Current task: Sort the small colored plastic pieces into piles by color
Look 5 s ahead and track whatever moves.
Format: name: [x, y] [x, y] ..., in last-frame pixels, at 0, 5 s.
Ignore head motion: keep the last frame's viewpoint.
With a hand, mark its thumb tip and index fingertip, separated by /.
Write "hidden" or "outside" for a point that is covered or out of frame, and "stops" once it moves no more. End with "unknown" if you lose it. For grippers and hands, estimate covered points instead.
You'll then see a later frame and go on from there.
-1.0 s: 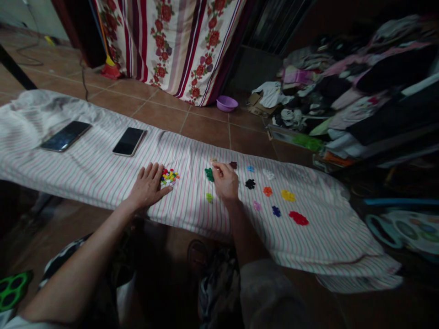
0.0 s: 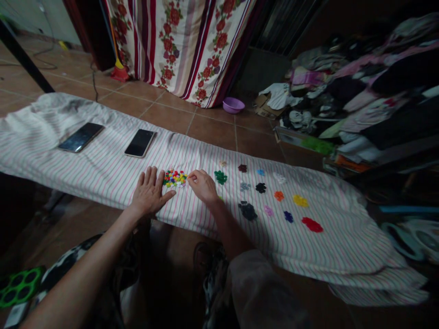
right hand: [190, 179]/[189, 179] [284, 201]/[280, 193]

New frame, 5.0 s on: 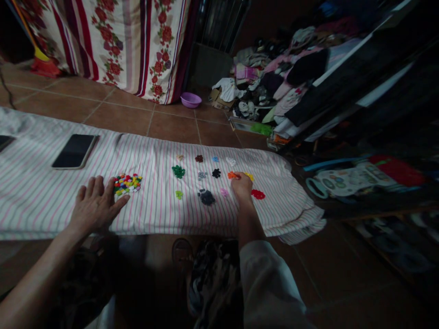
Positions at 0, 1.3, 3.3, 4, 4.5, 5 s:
heap of mixed-color plastic pieces: [127, 184] [127, 184] [123, 175] [130, 174] [140, 171] [137, 172]
right hand: [236, 180]/[233, 174] [230, 174]/[229, 172] [124, 189]/[121, 175] [132, 176]/[136, 164] [150, 155]/[145, 151] unknown

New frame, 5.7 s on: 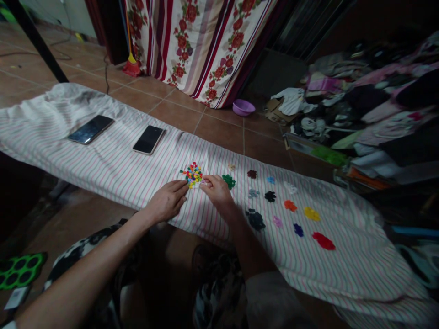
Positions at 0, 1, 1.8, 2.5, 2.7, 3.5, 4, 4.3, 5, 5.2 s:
left hand: [185, 197]/[191, 188] [182, 193]/[188, 190] [186, 183]/[189, 181] stops
right hand: [201, 185]/[200, 180] [195, 184]/[194, 180] [197, 180]/[190, 180] [192, 179]/[187, 176] [191, 178]/[186, 177] [190, 177]/[187, 176] [216, 178]/[213, 174] [244, 180]/[238, 176] [263, 196]/[254, 189] [262, 196]/[253, 187]

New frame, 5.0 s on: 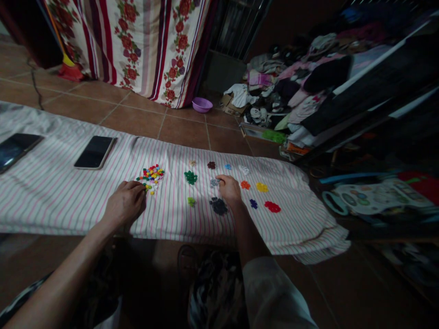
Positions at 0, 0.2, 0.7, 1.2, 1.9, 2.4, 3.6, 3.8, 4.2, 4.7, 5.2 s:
left hand: [145, 192]/[147, 191] [145, 192]/[147, 192] [145, 192]/[147, 192] [145, 192]/[147, 192] [141, 191]/[145, 190] [138, 186]/[143, 177] [151, 184]/[149, 172] [154, 185]/[153, 174] [149, 186]/[150, 177] [145, 179]/[147, 173] [146, 180]/[149, 173]
right hand: [223, 183]/[215, 178] [222, 182]/[214, 176] [220, 182]/[212, 176] [219, 182]/[210, 176] [217, 175]/[209, 171] [173, 179]/[163, 175] [165, 179]/[156, 168] [164, 180]/[154, 170] [168, 179]/[157, 173] [165, 178]/[156, 166] [164, 177]/[154, 170]

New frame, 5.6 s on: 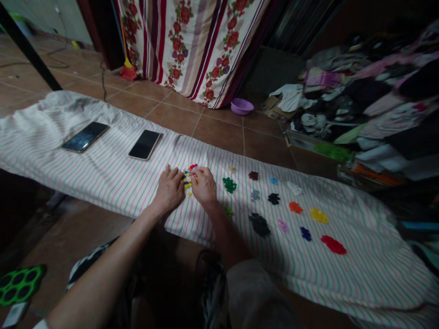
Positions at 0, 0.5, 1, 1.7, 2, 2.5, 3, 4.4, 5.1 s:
right hand: [194, 176]/[189, 172] [190, 175]/[190, 174] [191, 173]/[189, 174] [206, 173]/[205, 171] [214, 176]/[211, 173] [237, 180]/[234, 176] [287, 197]/[284, 192] [263, 200]/[255, 192] [261, 199]/[252, 190]

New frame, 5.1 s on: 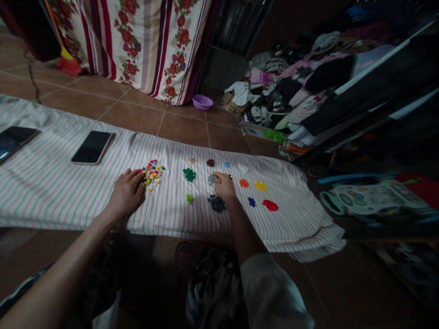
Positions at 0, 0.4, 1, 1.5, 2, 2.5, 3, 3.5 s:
right hand: [218, 181]/[211, 175] [219, 181]/[211, 175] [215, 175]/[209, 169] [173, 173]/[161, 167] [161, 168]/[152, 161] [155, 165]/[152, 165] stops

